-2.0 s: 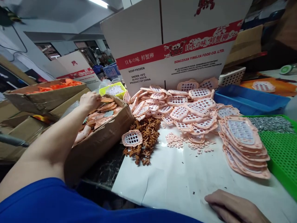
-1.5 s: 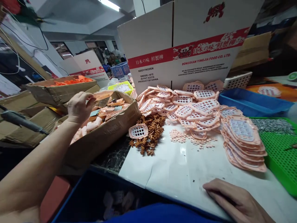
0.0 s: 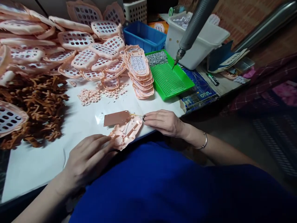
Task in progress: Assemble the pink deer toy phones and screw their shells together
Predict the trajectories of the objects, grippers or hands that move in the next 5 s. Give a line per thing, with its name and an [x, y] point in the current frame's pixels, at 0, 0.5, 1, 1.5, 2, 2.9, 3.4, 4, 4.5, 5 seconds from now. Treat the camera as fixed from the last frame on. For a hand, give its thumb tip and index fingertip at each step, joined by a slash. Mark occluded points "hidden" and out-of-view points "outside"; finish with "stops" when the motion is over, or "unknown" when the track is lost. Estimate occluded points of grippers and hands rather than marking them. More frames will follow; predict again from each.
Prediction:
pink toy phone back shell: [126, 132] [127, 130] [129, 125] [124, 128] [125, 130] [123, 125] [122, 123] [109, 123] [125, 122] [127, 123]
green and brown circuit board: [116, 118] [116, 118] [108, 124] [106, 124] [109, 135] [112, 130] [110, 129] [113, 122] [139, 103] [145, 108]
left hand: [111, 147]/[116, 144] [105, 142]/[120, 138] [136, 133]/[132, 136] [113, 131]/[111, 113] [115, 141]/[117, 120] [120, 134]/[113, 113] [116, 135]/[108, 116] [120, 130]/[109, 106] [133, 124]/[122, 115] [132, 121]/[131, 118]
right hand: [151, 126]/[142, 124] [143, 114]/[143, 114] [134, 117]/[134, 119] [134, 122]/[133, 124] [134, 130]/[136, 129] [131, 122]/[132, 122] [132, 122]/[132, 122] [118, 128]/[115, 124] [133, 110]/[137, 109] [138, 115]/[140, 113]

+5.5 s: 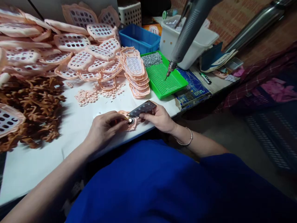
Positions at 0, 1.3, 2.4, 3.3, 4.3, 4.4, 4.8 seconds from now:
green and brown circuit board: [142, 109] [143, 130] [124, 111] [123, 106] [128, 105] [127, 105] [125, 105]
left hand: [128, 121]/[128, 122] [126, 123]/[126, 125] [123, 129]/[127, 126] [125, 127]/[128, 123] [126, 126]/[128, 119] stops
right hand: [136, 117]/[141, 112] [146, 124]/[137, 128] [129, 112]/[121, 106] [126, 106]/[122, 106] [129, 105]/[133, 106] [129, 105]/[131, 106] [126, 104]/[128, 105]

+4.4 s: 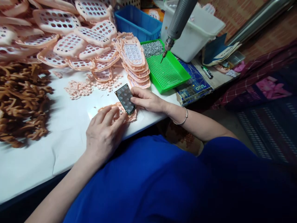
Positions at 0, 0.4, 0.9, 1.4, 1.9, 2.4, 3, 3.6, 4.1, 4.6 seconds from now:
pink toy phone back shell: [119, 111] [119, 114] [124, 113] [125, 115] [125, 115] [125, 116] [117, 119] [115, 119] [110, 119] [109, 118]
green and brown circuit board: [126, 98] [123, 99] [123, 99] [122, 100] [121, 103] [120, 103] [117, 107] [117, 114] [115, 115] [115, 115]
left hand: [125, 122]/[127, 114] [125, 121]/[126, 115] [126, 114]/[124, 115] [126, 114]/[125, 114] [126, 113]/[124, 113] [125, 113]/[124, 114] [108, 123]/[107, 114] [113, 125]/[98, 103] stops
right hand: [127, 99]/[130, 100] [124, 98]/[127, 99] [125, 99]/[127, 100] [125, 100]/[127, 100] [124, 102]/[128, 101] [123, 102]/[128, 101] [117, 105]/[114, 105] [114, 108]/[111, 108] [115, 122]/[108, 109] [115, 124]/[108, 111]

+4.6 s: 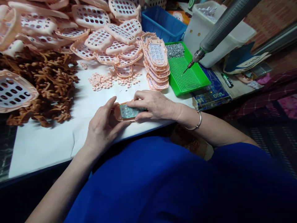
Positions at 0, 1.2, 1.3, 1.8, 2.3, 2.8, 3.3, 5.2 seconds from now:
pink toy phone back shell: [127, 113] [133, 112] [135, 111] [137, 113] [161, 106] [164, 105] stops
green and brown circuit board: [131, 111] [133, 110] [137, 109] [136, 110] [160, 104] [163, 104] stops
gray electric screwdriver: [224, 26] [224, 26] [224, 26] outside [266, 13] [249, 20] [251, 30] [221, 35]
left hand: [128, 121]/[118, 96] [132, 119]/[143, 113] [133, 120]/[142, 114] [127, 120]/[138, 113] [153, 113]/[164, 108] [159, 113]/[165, 110] [160, 113]/[165, 108] [161, 111]/[163, 112]
right hand: [131, 119]/[125, 106] [135, 114]/[127, 99] [137, 110]/[130, 95] outside [250, 22]/[217, 37] [227, 28]/[210, 35] [226, 33]/[202, 46] [188, 62]/[182, 51]

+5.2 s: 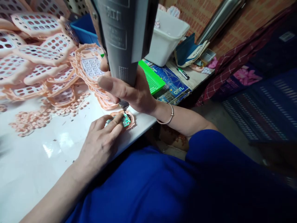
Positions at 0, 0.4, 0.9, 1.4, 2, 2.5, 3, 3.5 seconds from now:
pink toy phone back shell: [122, 122] [122, 122] [122, 122] [122, 122] [122, 121] [122, 122] [119, 124] [102, 137]
green and brown circuit board: [121, 121] [122, 121] [121, 119] [121, 120] [121, 119] [120, 120] [118, 122] [103, 134]
gray electric screwdriver: [123, 43] [125, 33] outside [169, 15] [172, 18] [172, 19] outside hidden
left hand: [119, 130]/[123, 129] [119, 130]/[123, 131] [113, 133]/[121, 125] [113, 133]/[121, 124] [114, 132]/[121, 125] [115, 132]/[121, 125] [116, 132]/[121, 124] [98, 142]/[102, 131]
right hand: [94, 85]/[93, 70] [85, 75]/[106, 79] [150, 23]/[148, 28] [145, 41]/[141, 43] [141, 44]/[145, 42] [143, 43]/[145, 43] [142, 5]/[141, 10] unknown

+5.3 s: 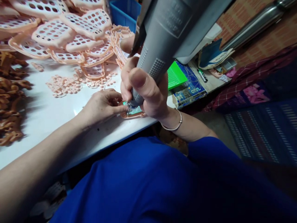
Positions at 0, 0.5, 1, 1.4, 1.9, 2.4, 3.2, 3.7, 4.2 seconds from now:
pink toy phone back shell: [133, 112] [135, 110] [136, 108] [132, 109] [86, 128] [86, 128] [86, 128] [90, 125] [89, 126]
green and brown circuit board: [135, 110] [136, 107] [137, 105] [132, 108] [84, 127] [84, 127] [84, 127] [89, 124] [87, 126]
brown plastic antler: hidden hidden hidden hidden hidden hidden [60, 108] [101, 103] [100, 104]

